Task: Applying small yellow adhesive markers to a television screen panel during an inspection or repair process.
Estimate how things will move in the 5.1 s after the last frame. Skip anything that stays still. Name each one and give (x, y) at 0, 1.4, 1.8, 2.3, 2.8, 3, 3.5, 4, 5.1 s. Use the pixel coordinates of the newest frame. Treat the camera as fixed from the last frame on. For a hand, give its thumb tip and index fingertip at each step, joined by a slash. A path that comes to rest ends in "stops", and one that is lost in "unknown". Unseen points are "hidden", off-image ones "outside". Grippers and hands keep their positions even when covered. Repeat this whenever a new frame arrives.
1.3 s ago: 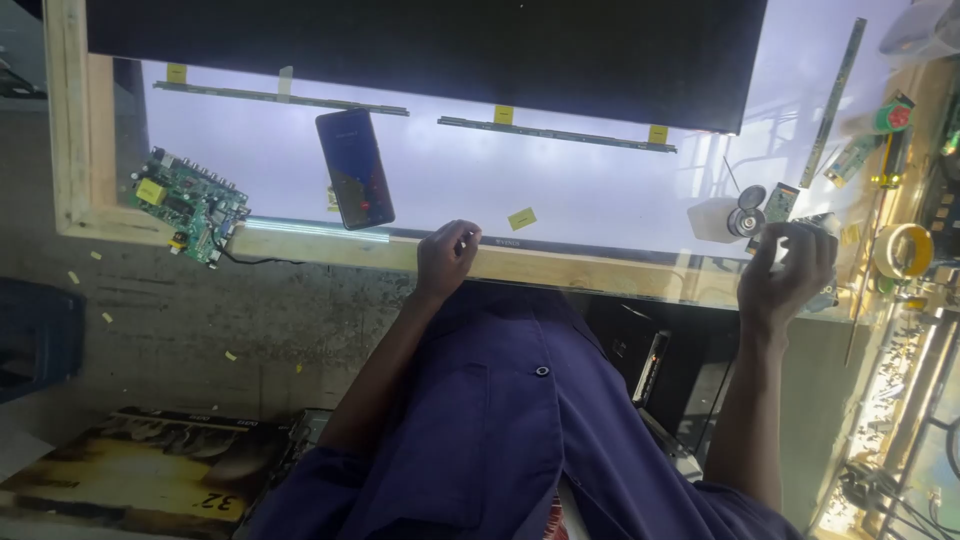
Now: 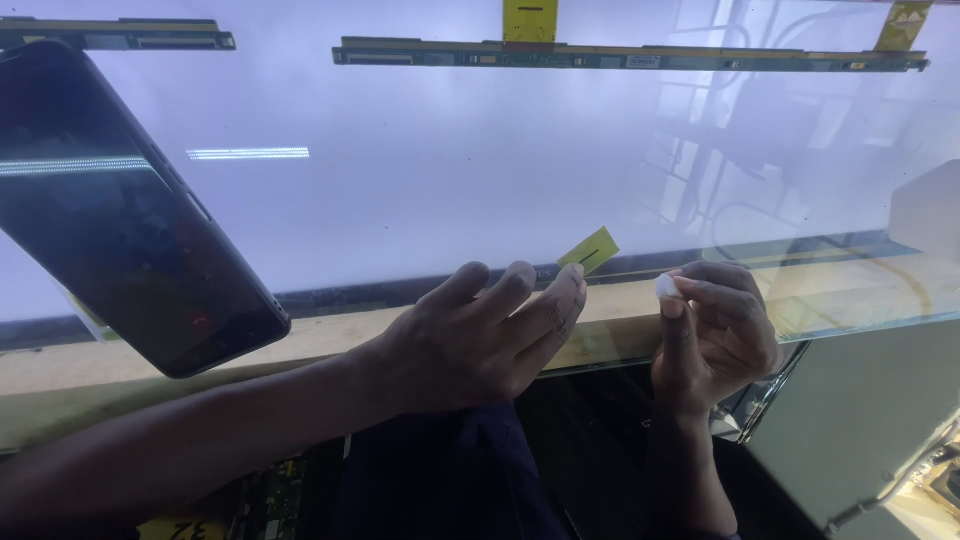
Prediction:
small yellow film tab: (590, 252) (564, 250) (578, 250) (568, 243) stops
small white cotton wad: (666, 287) (603, 283) (605, 287) (572, 277) (575, 276) (573, 278) (583, 271) (592, 269) (600, 254)
left hand: (552, 296)/(570, 288) (549, 285)/(551, 280) (551, 293)/(563, 262) (542, 283)/(542, 253) (545, 283)/(548, 250) (544, 283)/(542, 254) (546, 275)/(538, 256) (546, 276)/(527, 262) (545, 266)/(566, 239)
right hand: (671, 292)/(678, 292) (606, 280)/(611, 292) (612, 283)/(615, 296) (579, 267)/(584, 285) (576, 275)/(580, 292) (575, 270)/(578, 291) (596, 266)/(596, 288) (608, 265)/(605, 292) (613, 244)/(612, 275)

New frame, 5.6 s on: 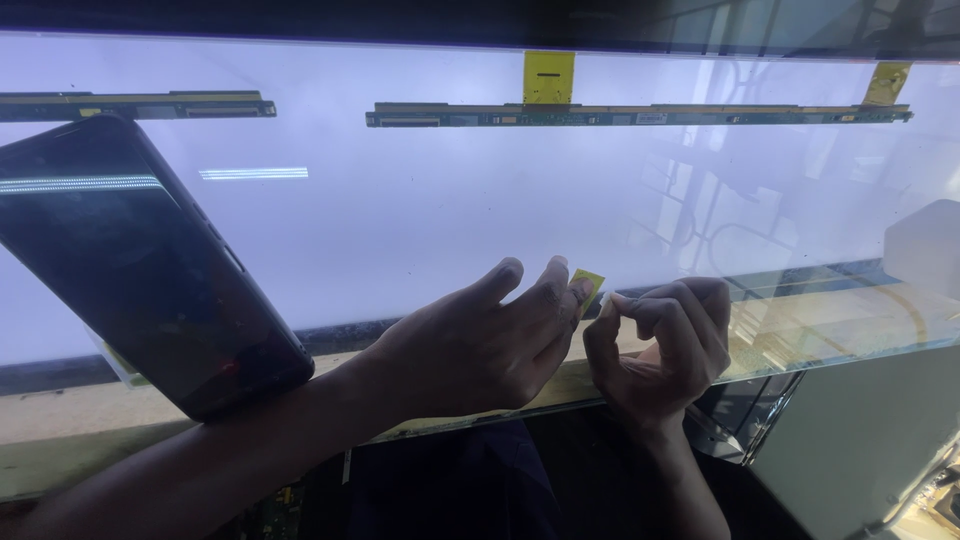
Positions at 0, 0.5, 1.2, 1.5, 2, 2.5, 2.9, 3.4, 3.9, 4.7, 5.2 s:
small yellow film tab: (585, 289) (588, 287) (588, 287) (590, 286) (587, 286) (587, 284) (585, 289) (563, 309) (577, 296) stops
small white cotton wad: (606, 297) (607, 289) (604, 285) (609, 287) (593, 315) (588, 318) (595, 326) (594, 334) (594, 324) stops
left hand: (559, 315)/(580, 285) (561, 311)/(576, 283) (560, 315)/(570, 287) (561, 309)/(566, 291) (559, 317)/(582, 282) (562, 321)/(582, 278) (558, 312)/(581, 283) (525, 310)/(520, 336) (551, 322)/(553, 307) (559, 320)/(580, 288) (559, 325)/(582, 290)
right hand: (618, 294)/(620, 328) (617, 283)/(620, 317) (604, 278)/(613, 301) (618, 280)/(623, 314) (607, 314)/(607, 338) (603, 320)/(597, 338) (614, 325)/(609, 348) (603, 323)/(614, 357) (600, 321)/(602, 339) (603, 324)/(602, 345) (603, 321)/(601, 348)

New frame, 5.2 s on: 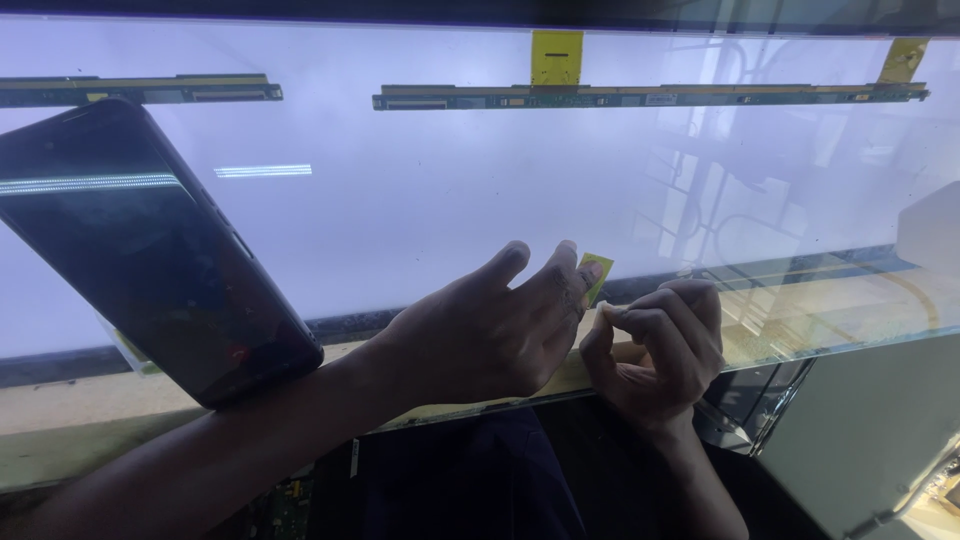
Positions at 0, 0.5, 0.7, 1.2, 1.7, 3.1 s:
small white cotton wad: (602, 306) (597, 300) (593, 296) (619, 303) (606, 289) (617, 283)
right hand: (613, 304)/(612, 330) (609, 297)/(610, 325) (603, 295)/(605, 314) (627, 299)/(632, 321) (610, 287)/(615, 314) (626, 279)/(629, 313)

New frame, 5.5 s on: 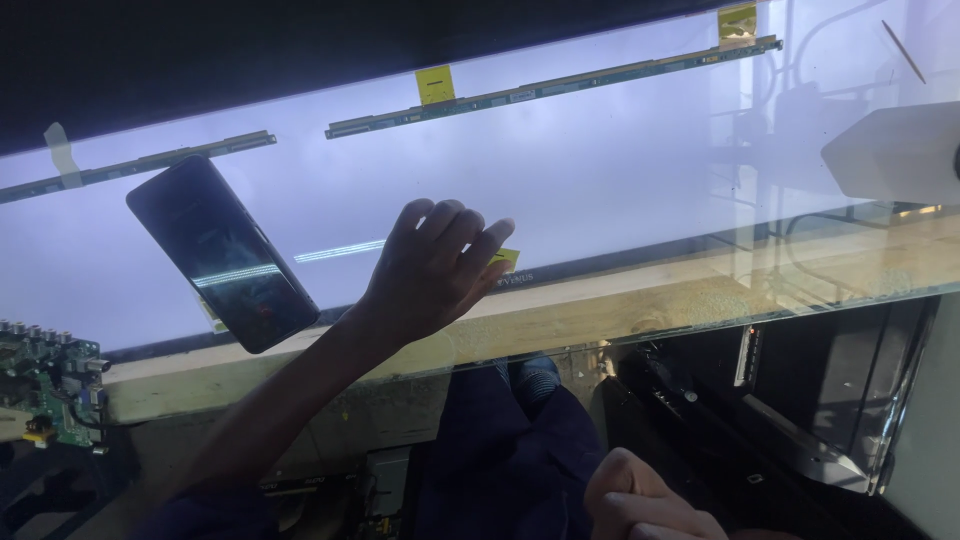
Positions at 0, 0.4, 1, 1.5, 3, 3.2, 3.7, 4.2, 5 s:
small yellow film tab: (504, 260) (507, 260) (515, 269) (504, 256) (485, 259) (490, 258) (487, 254) (486, 252) (478, 250)
small white cotton wad: hidden hidden (913, 329) outside (513, 290) (514, 290) (495, 281) (504, 288) (497, 281)
left hand: (504, 260)/(499, 227) (498, 240)/(476, 254) (493, 269)/(514, 269) (486, 261)/(490, 269) (457, 283)/(459, 283) (459, 283)/(460, 281) (459, 286)/(456, 283) (461, 290)/(453, 282) (469, 278)/(447, 283)

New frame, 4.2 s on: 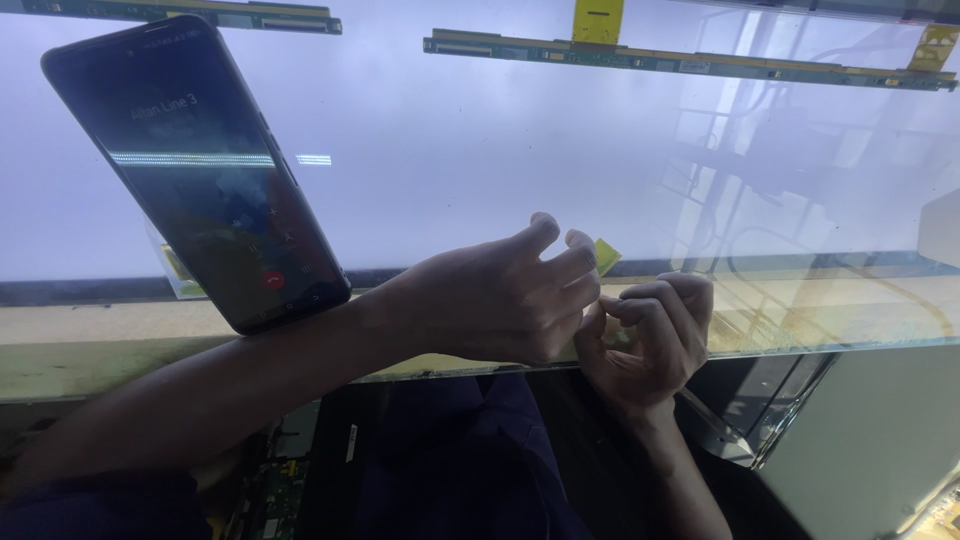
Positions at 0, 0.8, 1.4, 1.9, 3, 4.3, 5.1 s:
left hand: (563, 297)/(548, 282) (591, 289)/(549, 285) (592, 292)/(560, 273) (588, 287)/(565, 273) (592, 288)/(589, 265) (594, 287)/(564, 274) (593, 289)/(597, 261)

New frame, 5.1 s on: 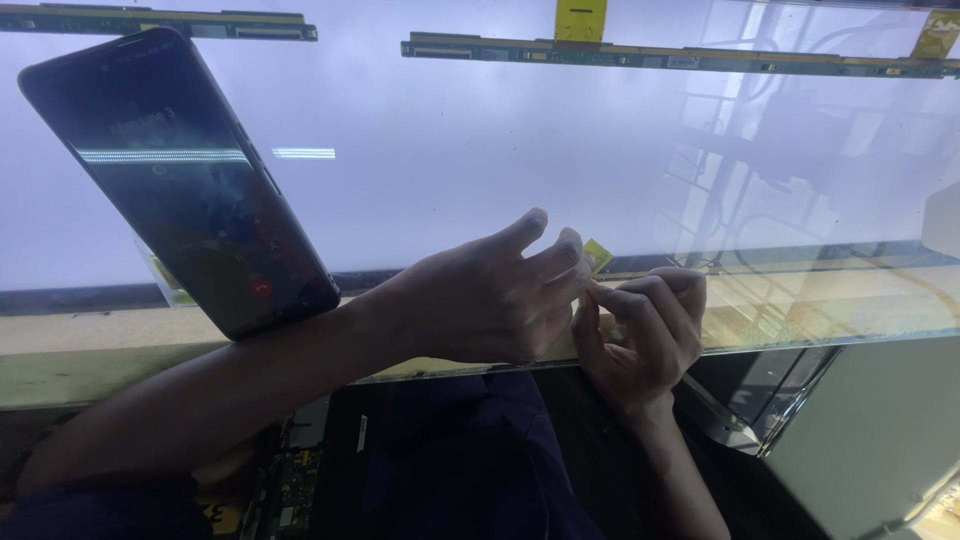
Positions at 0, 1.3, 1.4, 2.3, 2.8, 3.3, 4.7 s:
small white cotton wad: (586, 282) (598, 276) (607, 281) (605, 285) (599, 279) stops
right hand: (595, 283)/(593, 303) (606, 274)/(605, 299) (617, 283)/(613, 306) (616, 282)/(610, 307) (612, 281)/(607, 306) (608, 279)/(602, 299) (603, 283)/(599, 302)

